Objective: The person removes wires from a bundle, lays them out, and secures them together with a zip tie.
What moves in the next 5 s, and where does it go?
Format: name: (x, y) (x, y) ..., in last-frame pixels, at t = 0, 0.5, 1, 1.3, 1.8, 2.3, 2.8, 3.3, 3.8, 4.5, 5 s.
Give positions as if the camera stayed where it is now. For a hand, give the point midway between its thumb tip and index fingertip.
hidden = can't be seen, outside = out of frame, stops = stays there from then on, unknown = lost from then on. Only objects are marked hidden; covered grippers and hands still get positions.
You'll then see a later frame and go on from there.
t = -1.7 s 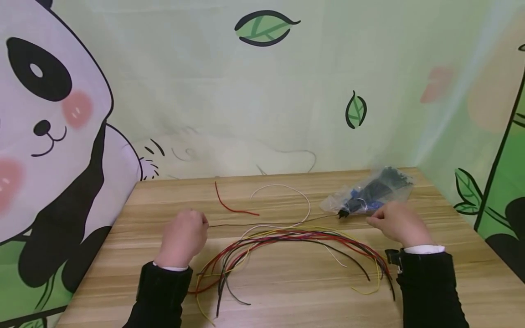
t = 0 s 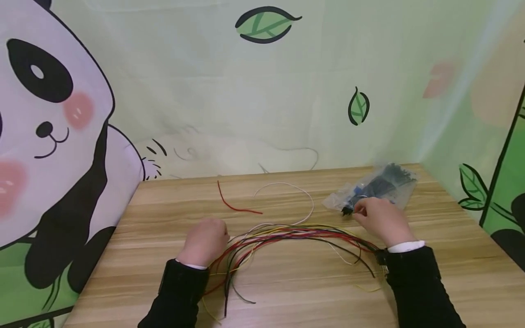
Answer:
white wire: (313, 204) (313, 204) (299, 219) (292, 215) (269, 213) (259, 214) (258, 215) (267, 208) (272, 199) (277, 192) (278, 187)
left hand: (226, 232) (248, 225) (250, 226) (249, 226) (253, 216) (255, 214) (255, 217) (246, 211) (237, 206) (227, 200) (214, 196)
right hand: (341, 210) (301, 211) (299, 213) (296, 210) (271, 210) (262, 213) (262, 215) (278, 204) (297, 194) (318, 185) (334, 180)

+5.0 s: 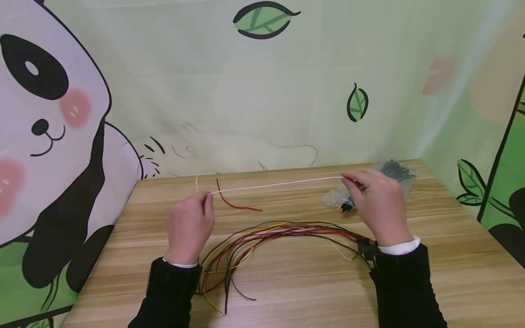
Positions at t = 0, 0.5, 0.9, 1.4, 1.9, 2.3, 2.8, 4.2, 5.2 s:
white wire: (277, 184) (287, 182) (288, 196) (284, 225) (283, 231) (282, 232) (283, 232) (282, 230) hidden
left hand: (213, 194) (211, 197) (217, 207) (214, 224) (215, 228) (217, 232) (220, 236) (220, 231) (224, 221)
right hand: (334, 176) (355, 174) (350, 187) (337, 213) (336, 216) (335, 218) (332, 221) (322, 205) (250, 205)

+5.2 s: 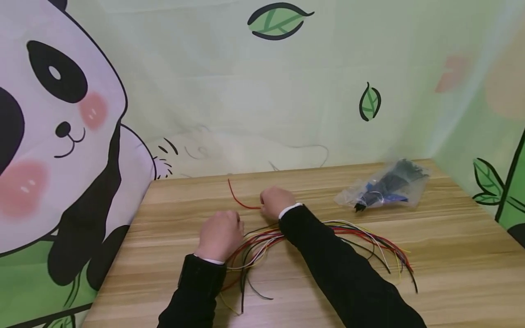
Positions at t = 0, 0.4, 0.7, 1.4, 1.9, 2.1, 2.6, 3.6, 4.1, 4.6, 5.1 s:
short red wire: (242, 204) (242, 205) (245, 207) (260, 215) (282, 216) (287, 217) (297, 216) hidden hidden hidden hidden
bundle of colored wires: (278, 233) (278, 233) (278, 233) (278, 233) (278, 233) (278, 233) (278, 233) (307, 228) stops
left hand: (237, 220) (239, 219) (239, 219) (250, 211) (264, 219) (263, 221) (261, 223) (265, 235) (262, 228) (260, 234) (262, 216)
right hand: (262, 205) (256, 207) (258, 206) (274, 213) (302, 212) (307, 211) (324, 210) (329, 227) (325, 220) (324, 221) (356, 198)

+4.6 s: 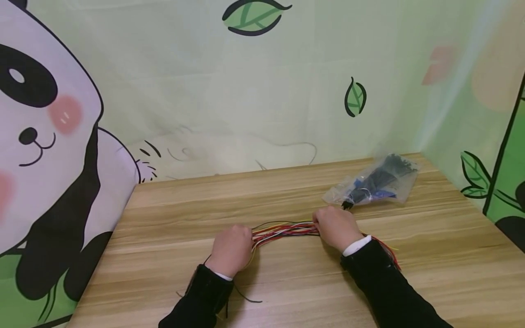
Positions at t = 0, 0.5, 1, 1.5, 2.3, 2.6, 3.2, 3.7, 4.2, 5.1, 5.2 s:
black zip tie: hidden hidden hidden hidden hidden hidden hidden (334, 213) (330, 213) (298, 216) (302, 217)
left hand: (246, 236) (245, 218) (281, 242) (282, 243) (282, 244) (282, 244) (282, 243) (284, 237) (277, 233) (258, 225) (260, 227)
right hand: (311, 221) (343, 197) (330, 205) (334, 202) (338, 202) (338, 203) (309, 208) (281, 227) (277, 227) (300, 212) (308, 211)

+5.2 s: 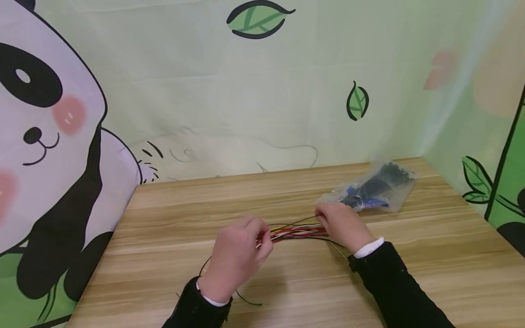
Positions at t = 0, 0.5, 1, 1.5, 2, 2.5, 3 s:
black zip tie: (304, 220) (307, 218) (294, 200) (283, 164) (303, 182) (278, 213) (306, 209)
clear bag of zip ties: (372, 190) (387, 183) stops
left hand: (261, 229) (258, 227) (248, 216) (247, 214) (257, 234) (269, 234) (278, 246)
right hand: (309, 214) (326, 209) (320, 205) (318, 197) (343, 168) (299, 203) (295, 199)

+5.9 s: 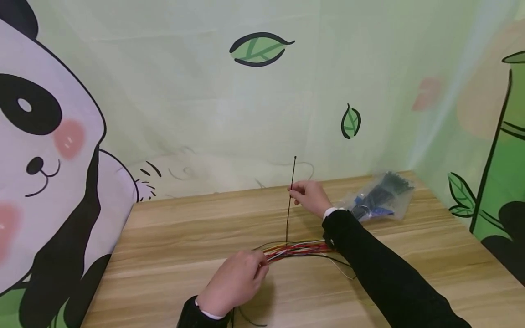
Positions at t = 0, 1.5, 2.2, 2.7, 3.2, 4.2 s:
bundle of colored wires: (292, 249) (291, 249) (286, 250) (287, 250) (288, 251) (277, 250)
black zip tie: (289, 206) (283, 254) (283, 255) (280, 256) (284, 264) (283, 259)
right hand: (284, 190) (277, 226) (289, 263) (290, 270) (288, 274) (276, 252)

